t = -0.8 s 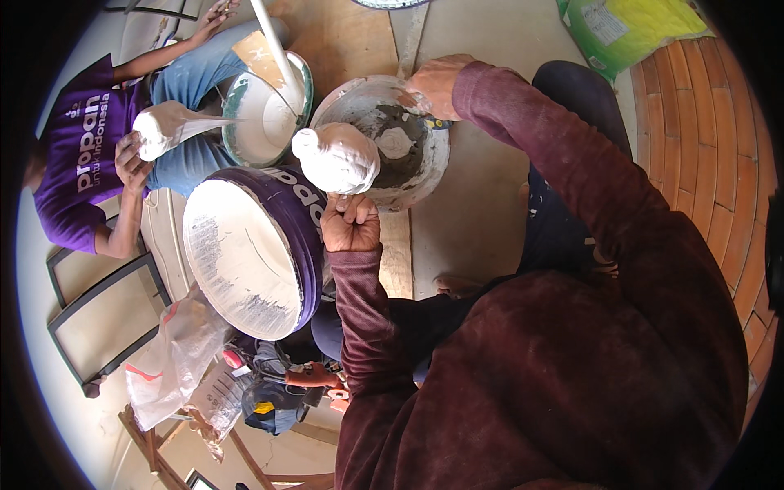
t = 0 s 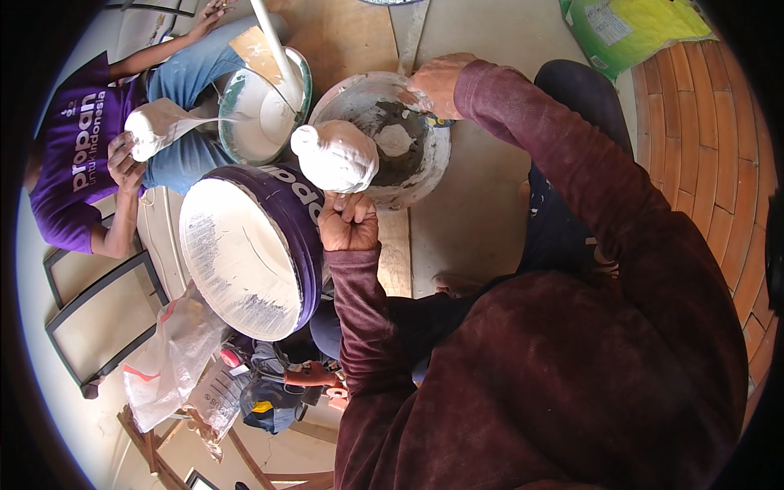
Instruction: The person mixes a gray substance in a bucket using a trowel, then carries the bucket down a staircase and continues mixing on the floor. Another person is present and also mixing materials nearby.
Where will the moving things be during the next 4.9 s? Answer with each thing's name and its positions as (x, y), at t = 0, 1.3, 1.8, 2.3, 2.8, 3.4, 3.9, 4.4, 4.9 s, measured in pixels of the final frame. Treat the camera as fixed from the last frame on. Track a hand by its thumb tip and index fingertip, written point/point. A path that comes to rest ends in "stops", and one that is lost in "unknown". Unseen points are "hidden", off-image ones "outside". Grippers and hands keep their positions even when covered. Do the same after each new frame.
white-coated plastic bottle scoop: (336, 157) (337, 157) (335, 157) (338, 158) (338, 166) (344, 170) (349, 173) stops
left hand: (333, 187)/(331, 182) (333, 187)/(331, 186) (332, 187)/(331, 185) (334, 188)/(333, 185) (334, 192)/(333, 188) (340, 194)/(337, 186) (336, 191)/(334, 177) (334, 187)/(336, 171) (327, 181)/(338, 165)

